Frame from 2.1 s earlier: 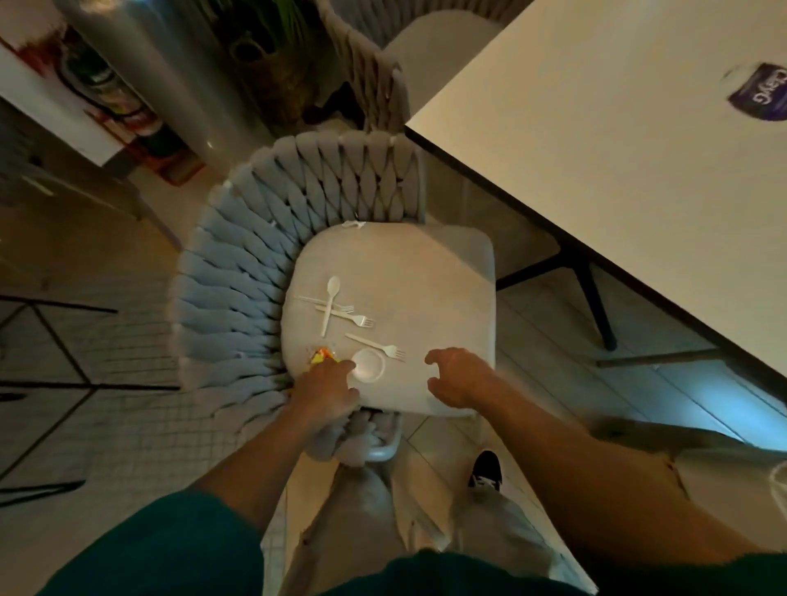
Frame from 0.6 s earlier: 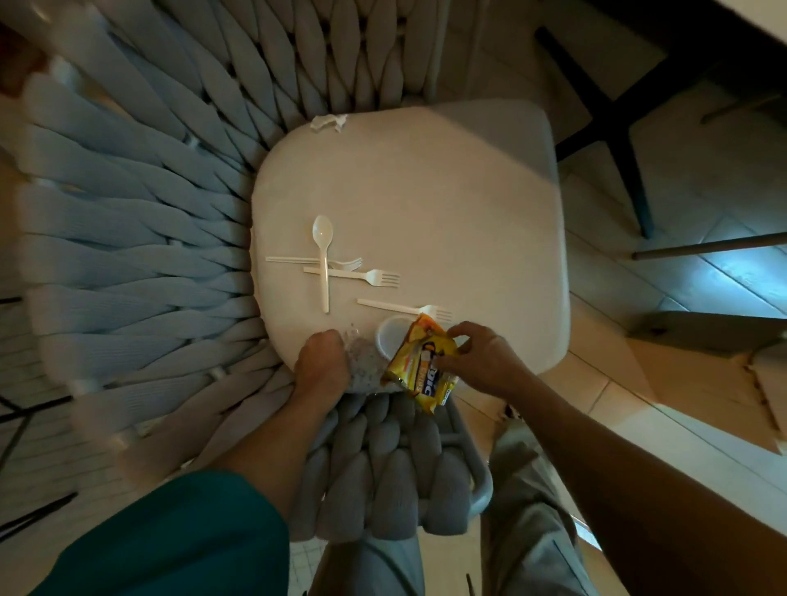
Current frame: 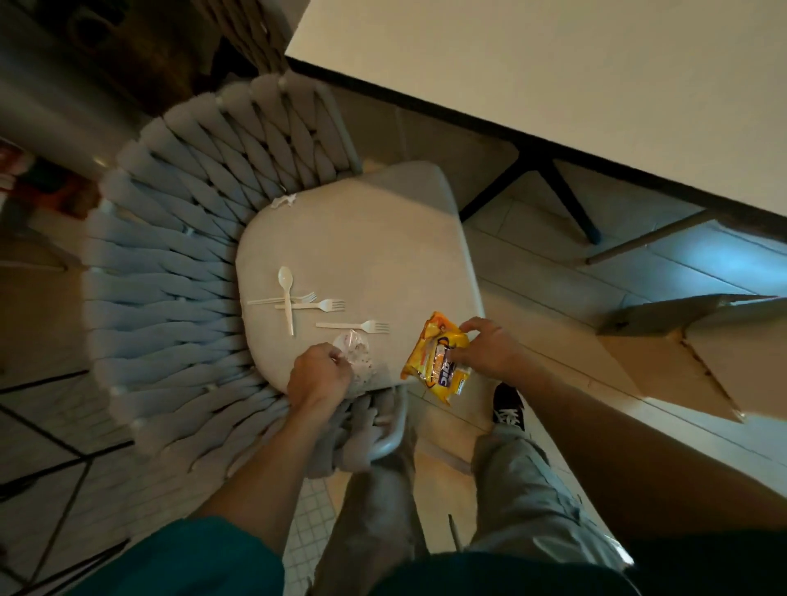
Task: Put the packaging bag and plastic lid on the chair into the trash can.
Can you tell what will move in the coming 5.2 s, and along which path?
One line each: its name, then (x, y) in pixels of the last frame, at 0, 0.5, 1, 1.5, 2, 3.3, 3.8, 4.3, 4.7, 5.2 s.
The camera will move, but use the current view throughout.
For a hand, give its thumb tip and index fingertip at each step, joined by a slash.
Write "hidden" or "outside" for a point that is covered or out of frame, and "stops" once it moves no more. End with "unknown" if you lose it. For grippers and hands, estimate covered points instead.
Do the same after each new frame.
yellow snack bag: (438, 358) (589, 382) outside outside outside outside outside stops
clear plastic wrapper: (353, 358) (486, 355) (698, 378) outside outside outside stops
left hand: (341, 356)/(344, 353) (491, 359)/(493, 349) (762, 380)/outside outside outside outside outside (677, 391)/(678, 334) (524, 361)/(506, 305) (334, 370)/(320, 325)
right hand: (447, 355)/(457, 335) (600, 373)/(605, 346) outside outside outside outside outside (741, 391)/(733, 360) (606, 344)/(600, 325) (419, 337)/(418, 307)

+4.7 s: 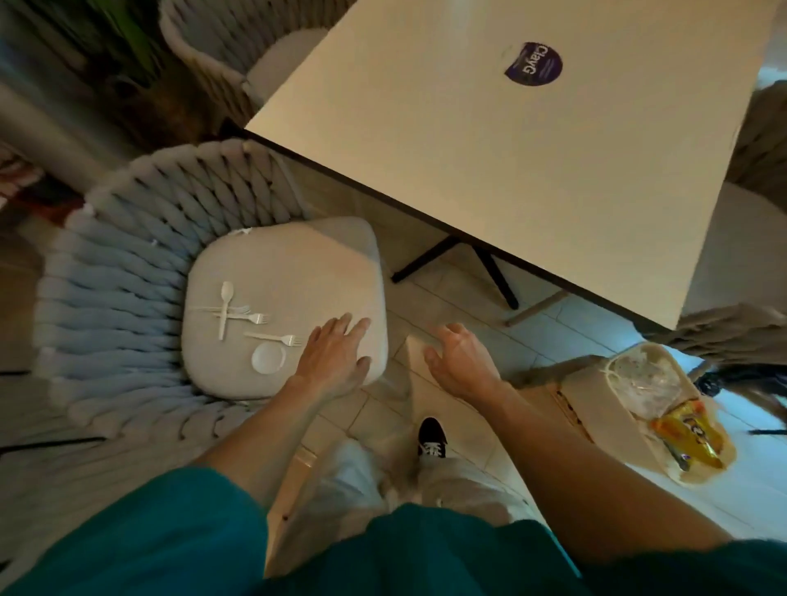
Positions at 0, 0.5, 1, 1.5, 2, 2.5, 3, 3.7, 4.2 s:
round white plastic lid: (268, 358) (268, 358) (268, 358) (268, 358) (268, 358) (266, 348) (336, 363) (464, 383) (612, 371)
small white wrapper scrap: (241, 232) (241, 232) (241, 232) (241, 232) (246, 240) (248, 302) (299, 338) (439, 364) hidden
left hand: (369, 353)/(365, 312) (234, 353)/(233, 318) (199, 315)/(200, 290) (237, 261)/(245, 244) (241, 253)/(248, 249) (251, 303)/(256, 300) (304, 345)/(303, 336) (471, 375)/(472, 363) (632, 371)/(654, 351)
right hand: (428, 346)/(433, 336) (300, 330)/(309, 311) (254, 325)/(264, 309) (259, 362)/(252, 339) (261, 346)/(260, 343) (265, 333)/(269, 327) (344, 353)/(350, 350) (478, 354)/(457, 362) (638, 366)/(631, 361)

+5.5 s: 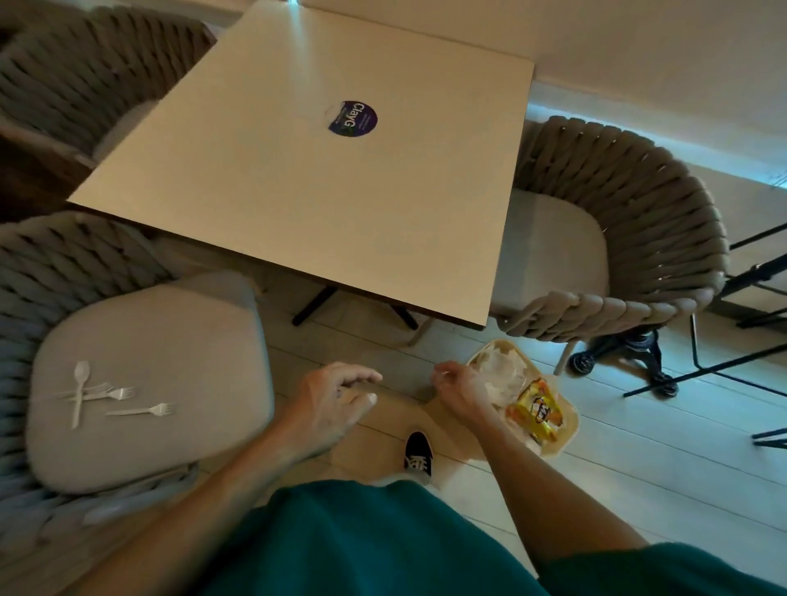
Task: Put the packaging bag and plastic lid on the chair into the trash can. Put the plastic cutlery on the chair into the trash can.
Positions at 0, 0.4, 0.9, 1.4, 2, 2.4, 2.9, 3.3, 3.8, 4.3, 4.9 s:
white plastic spoon: (79, 392) (79, 392) (79, 392) (79, 392) (79, 392) (85, 388) (77, 402) (88, 390) (228, 373) (411, 378) (482, 369)
white plastic fork: (140, 410) (140, 410) (140, 410) (140, 410) (140, 410) (140, 410) (125, 415) (134, 413) (223, 371) (411, 373) (494, 368)
left hand: (373, 393)/(384, 376) (238, 439)/(251, 420) (142, 443)/(148, 427) (38, 449)/(50, 437) (54, 417)/(60, 415) (82, 409)/(78, 410) (66, 431)/(65, 428) (58, 432)/(59, 420) (186, 413)/(189, 394) (342, 368)/(346, 360) (370, 371)/(374, 362)
right hand: (437, 376)/(436, 370) (296, 394)/(312, 382) (180, 414)/(196, 396) (98, 422)/(115, 406) (111, 415)/(121, 404) (138, 413)/(144, 401) (122, 424)/(126, 421) (105, 404)/(114, 407) (199, 377)/(199, 374) (401, 368)/(402, 370) (509, 370)/(513, 375)

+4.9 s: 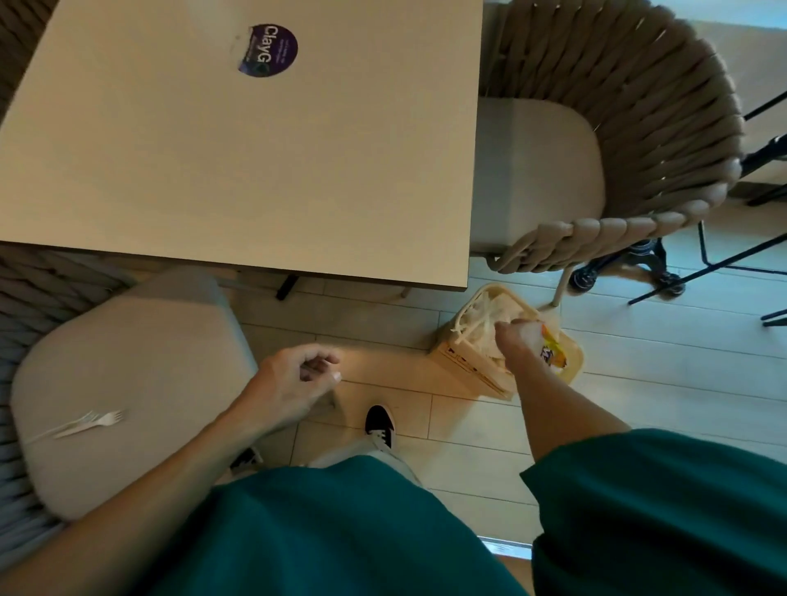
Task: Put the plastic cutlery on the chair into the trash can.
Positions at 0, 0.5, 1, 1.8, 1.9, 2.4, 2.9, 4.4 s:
white plastic fork: (91, 425) (91, 425) (91, 425) (91, 425) (91, 425) (91, 425) (126, 434) (442, 333)
white plastic fork: (64, 428) (64, 428) (64, 428) (64, 428) (64, 428) (69, 425) (65, 456) (433, 349)
left hand: (339, 373)/(342, 361) (305, 388)/(309, 377) (165, 433)/(173, 423) (47, 451)/(50, 447) (47, 444)/(53, 439) (52, 437)/(63, 423) (61, 465)/(58, 470) (330, 348)/(327, 346)
right hand: (502, 324)/(507, 327) (406, 344)/(408, 336) (269, 384)/(282, 373) (75, 441)/(90, 424) (74, 441)/(88, 422) (99, 424)/(98, 413) (134, 454)/(126, 447) (433, 346)/(425, 348)

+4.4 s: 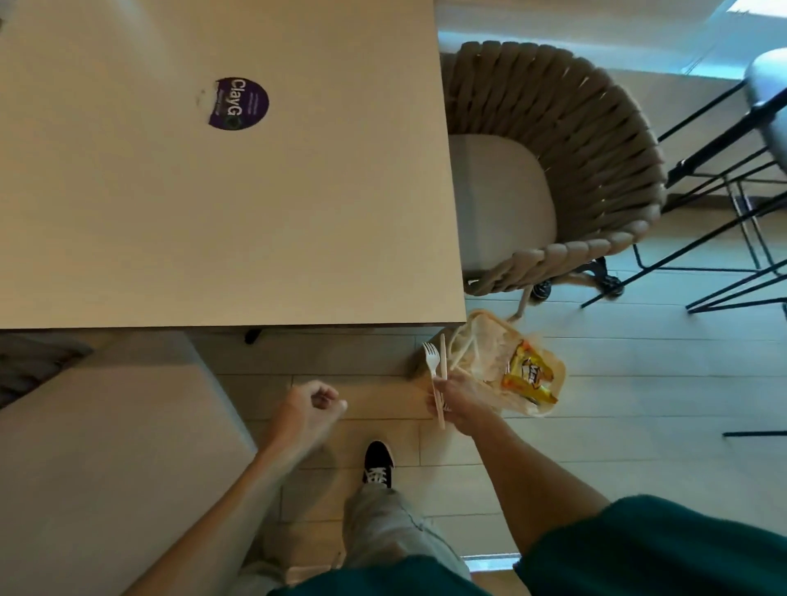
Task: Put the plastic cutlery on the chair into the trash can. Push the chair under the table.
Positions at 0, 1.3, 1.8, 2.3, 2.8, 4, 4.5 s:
gray woven chair: (92, 461) (92, 461) (92, 461) (92, 461) (92, 461) (83, 473) (135, 480)
left hand: (344, 401)/(340, 399) (276, 468)/(273, 469) (135, 584)/(139, 578) outside outside outside outside
right hand: (436, 380)/(429, 383) (426, 400)/(427, 387) (265, 515)/(279, 483) outside/(158, 569) outside outside outside

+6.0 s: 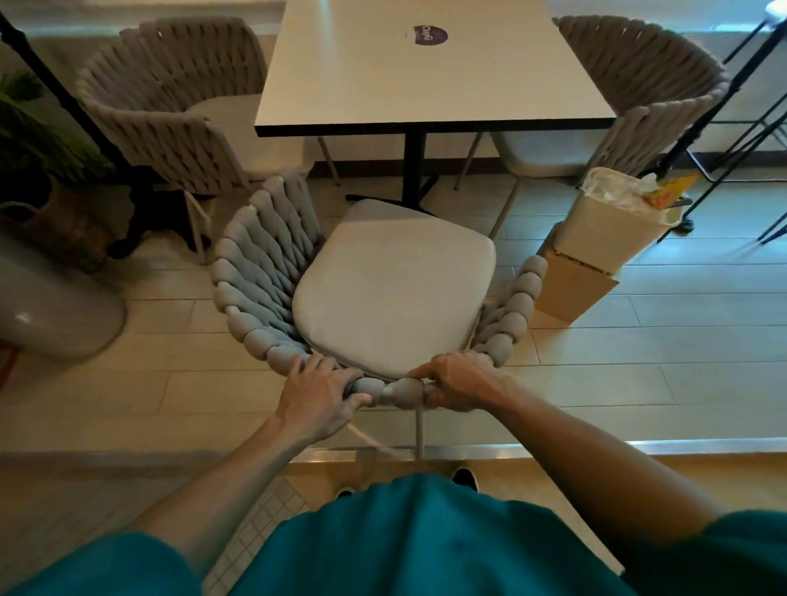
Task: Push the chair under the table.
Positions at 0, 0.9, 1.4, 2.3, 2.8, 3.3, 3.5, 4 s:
gray woven chair: (381, 307) (398, 299) (412, 289) (426, 279) (427, 265) (428, 249) (429, 243) (428, 230)
left hand: (372, 390)/(363, 366) (333, 366)/(317, 335) (377, 357)/(353, 337) (405, 343)/(372, 296) (419, 321)/(380, 279) (420, 298)/(381, 257) (422, 288)/(382, 249) (419, 270)/(381, 235)
right hand: (418, 395)/(405, 368) (405, 394)/(422, 353) (455, 378)/(459, 321) (497, 340)/(505, 292) (501, 305)/(508, 274) (501, 284)/(507, 256) (499, 274)/(505, 248) (495, 256)/(502, 236)

